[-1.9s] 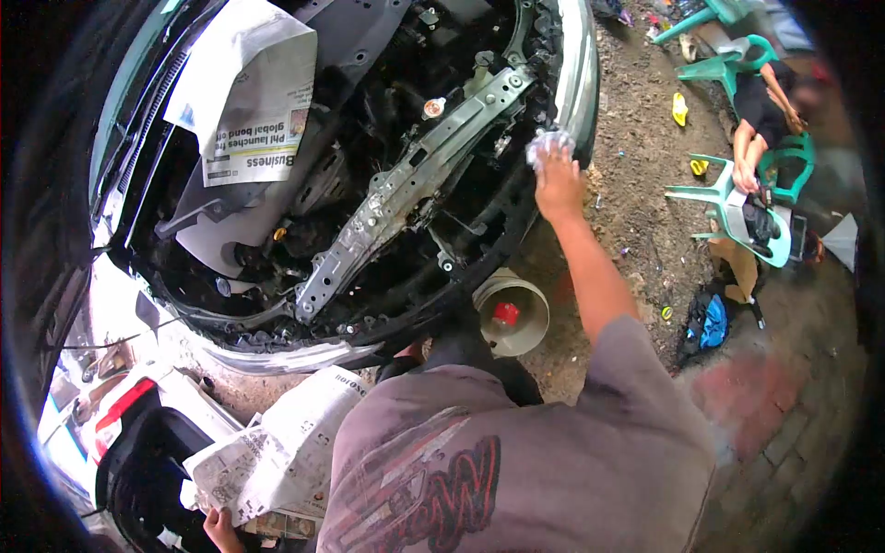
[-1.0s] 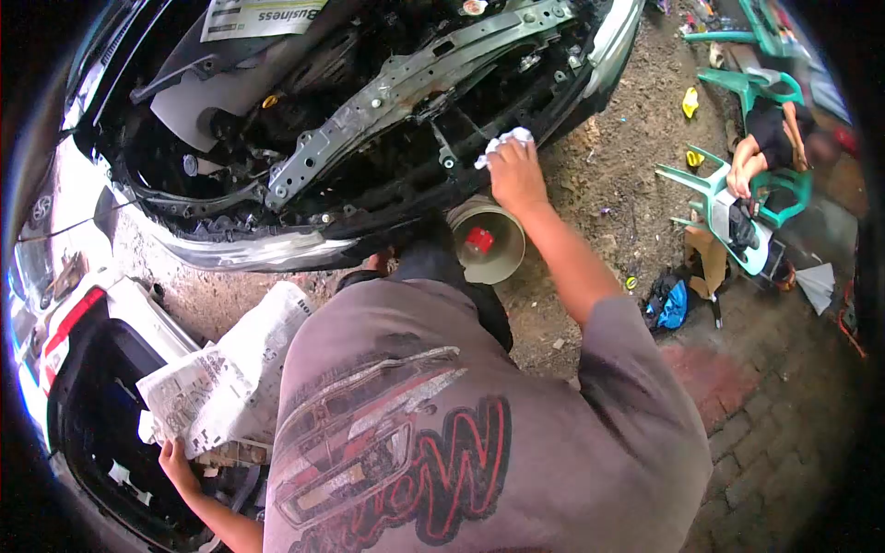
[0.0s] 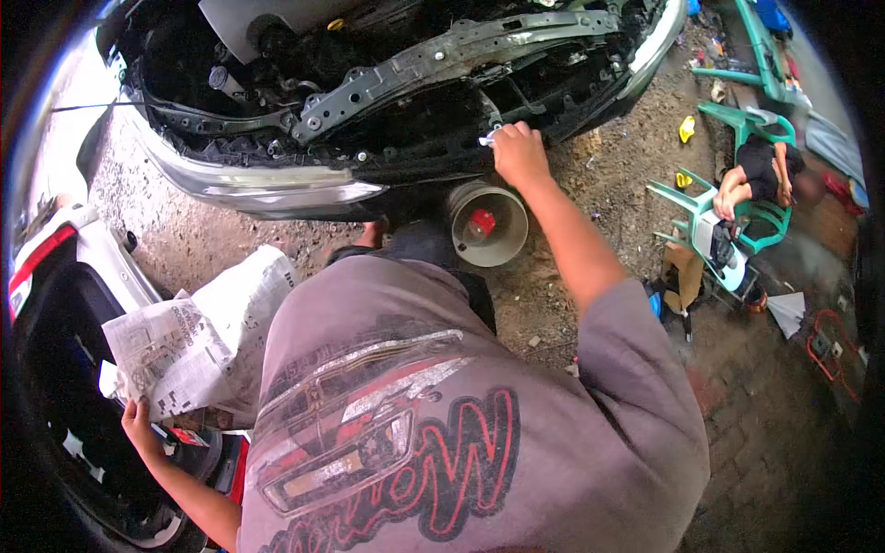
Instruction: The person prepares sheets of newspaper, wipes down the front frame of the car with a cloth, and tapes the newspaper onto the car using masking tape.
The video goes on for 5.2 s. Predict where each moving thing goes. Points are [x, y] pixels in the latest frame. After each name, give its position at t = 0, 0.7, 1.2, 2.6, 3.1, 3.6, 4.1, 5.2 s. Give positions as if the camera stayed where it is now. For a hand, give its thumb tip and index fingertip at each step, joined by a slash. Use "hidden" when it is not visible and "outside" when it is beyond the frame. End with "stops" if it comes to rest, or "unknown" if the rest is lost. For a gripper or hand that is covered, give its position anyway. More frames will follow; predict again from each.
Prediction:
dark and white cloth rag: [492, 137] [340, 158] [394, 153] [212, 202] outside outside stops
crossword and horoscope newspaper sheet: [201, 343] [205, 345] [194, 352] [206, 352] [182, 361] [114, 410] [117, 315] outside
lifestyle newspaper sheet with dark photo: hidden hidden hidden hidden hidden [86, 407] [179, 369] [144, 247]
roll of masking tape: hidden hidden hidden [172, 403] [170, 406] [119, 430] [109, 390] [125, 305]
left hand: [143, 397]/[144, 389] [155, 403]/[155, 394] [153, 400]/[155, 395] [192, 409]/[194, 406] [186, 413]/[186, 409] [140, 435]/[139, 427] [118, 406]/[114, 390] [132, 319]/[129, 316]
right hand: [496, 145]/[499, 142] [373, 164]/[374, 155] [425, 153]/[424, 152] [293, 158]/[272, 158] outside [208, 249]/[178, 195] [223, 166]/[223, 138] unknown

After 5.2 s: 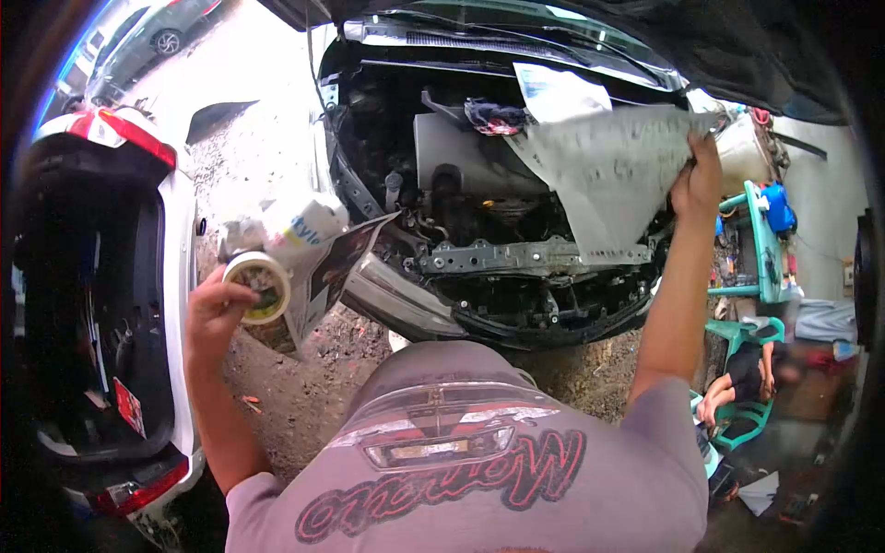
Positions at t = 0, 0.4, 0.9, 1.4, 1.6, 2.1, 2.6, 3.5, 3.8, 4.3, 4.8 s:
crossword and horoscope newspaper sheet: [615, 173] [536, 97] [531, 107] [501, 142] stops
lifestyle newspaper sheet with dark photo: [321, 263] [296, 313] [311, 311] [389, 251] [401, 245] [425, 265] [432, 243] [557, 210] [538, 103] stops
newspaper sheet with red fashion photo: hidden hidden hidden hidden hidden [451, 177] [415, 122] [271, 234] [228, 283] [253, 342] [276, 316]
roll of masking tape: [256, 288] [236, 356] [255, 363] [305, 275] [338, 269] [335, 268] [278, 269] hidden hidden hidden hidden
left hand: [252, 305]/[252, 300] [232, 373]/[234, 370] [250, 383]/[253, 377] [286, 286]/[283, 291] [313, 289]/[328, 286] [324, 279]/[325, 272] [275, 281]/[275, 262] [187, 287]/[198, 277] [170, 372]/[177, 365] [183, 397]/[188, 390] [176, 341]/[187, 336]
right hand: [692, 130]/[689, 113] [597, 59]/[602, 47] [568, 87]/[591, 85] [465, 213]/[470, 153] [448, 261]/[432, 183] [443, 233]/[424, 226] [482, 188]/[464, 175] [596, 138]/[591, 134] [603, 81]/[609, 71] [589, 115]/[598, 116] [347, 216]/[339, 222]

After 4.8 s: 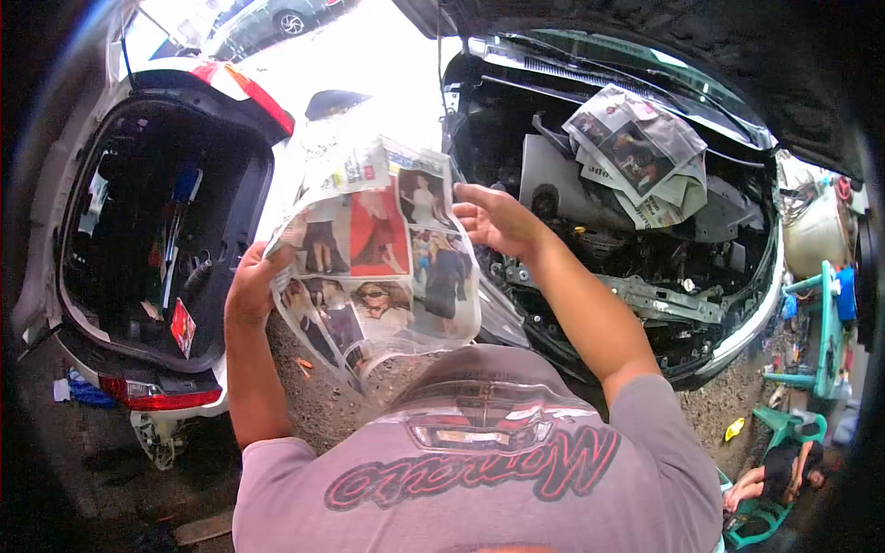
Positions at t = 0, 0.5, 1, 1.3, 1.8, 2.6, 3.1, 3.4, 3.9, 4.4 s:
newspaper sheet with red fashion photo: [376, 256] [356, 231] [348, 237] [351, 258] [417, 225] [492, 261] [523, 306] [450, 293] [400, 291] [349, 243]
roll of masking tape: hidden hidden hidden hidden [291, 251] [335, 258] [398, 317] [402, 294] [403, 238] [525, 218]
left hand: [282, 247]/[292, 249] [282, 241]/[297, 243] [331, 227]/[338, 231] [346, 241]/[348, 233] [302, 240]/[313, 232] [343, 291]/[343, 274] [397, 348]/[400, 334] [397, 340]/[399, 325] [363, 279]/[363, 262] [315, 149]/[321, 126]
right hand: [457, 193]/[447, 200] [434, 144]/[429, 135] [350, 189]/[307, 161] [368, 191]/[362, 184] [527, 141]/[520, 144] [626, 212]/[624, 207] [697, 287]/[690, 282] [519, 307]/[500, 262] [431, 271]/[414, 250] [527, 233]/[552, 170]

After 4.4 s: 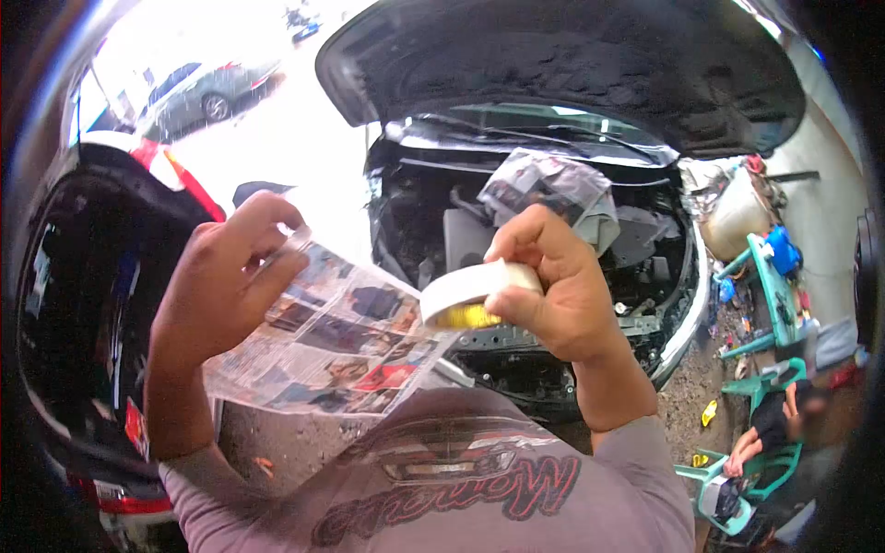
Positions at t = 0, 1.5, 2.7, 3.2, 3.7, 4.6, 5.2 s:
newspaper sheet with red fashion photo: [332, 339] [527, 281] [551, 306] [537, 309] [518, 315] [510, 316] [550, 268]
roll of masking tape: [478, 297] [621, 298] [630, 295] [653, 292] [621, 297] [610, 286] [668, 248]
left hand: [291, 256]/[294, 234] [607, 235]/[609, 226] [575, 210]/[571, 201] [570, 223]/[568, 186] [567, 225]/[561, 198] [577, 212]/[566, 190] [636, 143]/[622, 120]
right hand: [484, 309]/[492, 256] [645, 252]/[624, 232] [646, 363]/[603, 288] [672, 362]/[623, 296] [626, 364]/[597, 304] [611, 365]/[594, 293] [657, 320]/[648, 257]

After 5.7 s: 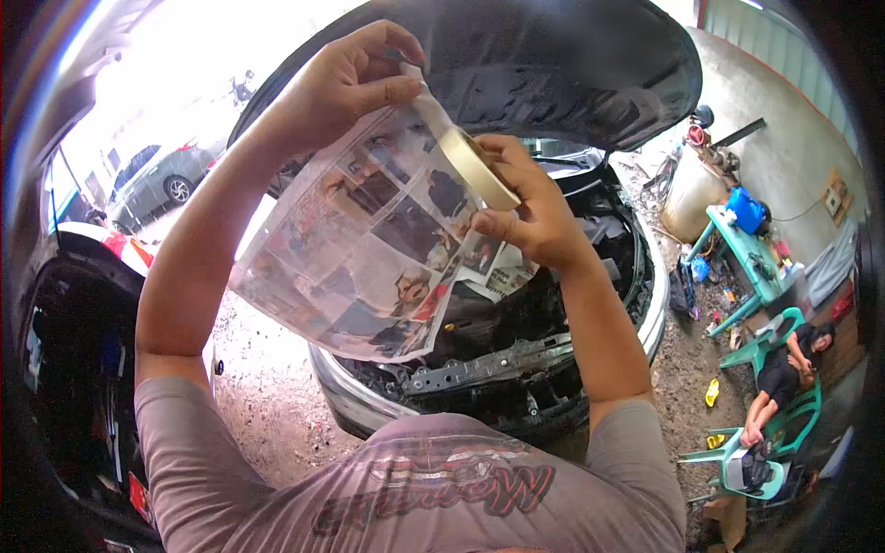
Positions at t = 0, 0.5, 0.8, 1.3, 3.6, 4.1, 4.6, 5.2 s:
newspaper sheet with red fashion photo: [362, 235] [385, 188] [415, 179] [415, 171] hidden hidden hidden [443, 169]
roll of masking tape: [480, 169] [477, 82] [477, 72] [483, 80] hidden hidden hidden [573, 324]
left hand: [418, 84]/[419, 67] outside [469, 10]/[445, 14] [455, 13]/[459, 7] unknown
right hand: [472, 224]/[463, 174] [446, 108]/[457, 93] [445, 91]/[448, 93] [461, 94]/[464, 93] unknown

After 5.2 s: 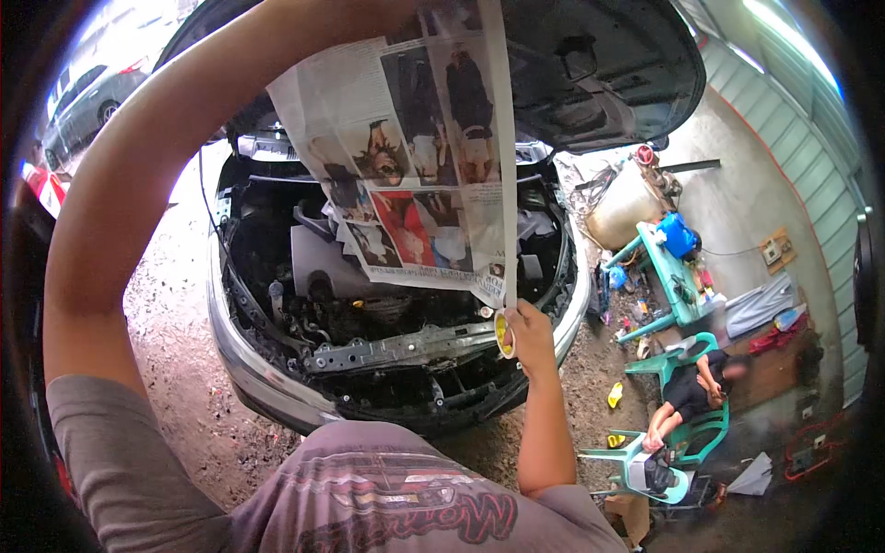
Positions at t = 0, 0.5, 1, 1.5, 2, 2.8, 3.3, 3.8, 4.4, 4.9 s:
newspaper sheet with red fashion photo: [408, 145] [411, 150] [421, 158] [424, 162] [445, 162] [410, 158] [418, 162] [415, 168] [421, 175] [425, 176]
roll of masking tape: [506, 333] [505, 332] [525, 337] [531, 307] [530, 273] [512, 251] [518, 243] [523, 249] [529, 258] [527, 258]
left hand: outside [405, 21]/outside [425, 17]/outside [460, 17]/outside [513, 110]/[515, 93] [517, 120]/[504, 95] [529, 129]/[514, 106] [525, 161]/[508, 134] [534, 191]/[521, 172] [533, 198]/[521, 180]
right hand: [510, 311]/[500, 310] [509, 310]/[500, 303] [530, 314]/[522, 305] [535, 283]/[529, 276] [534, 244]/[528, 242] [515, 220]/[509, 220] [518, 210]/[512, 214] [521, 218]/[521, 209] [525, 225]/[522, 213] [523, 223]/[517, 219]

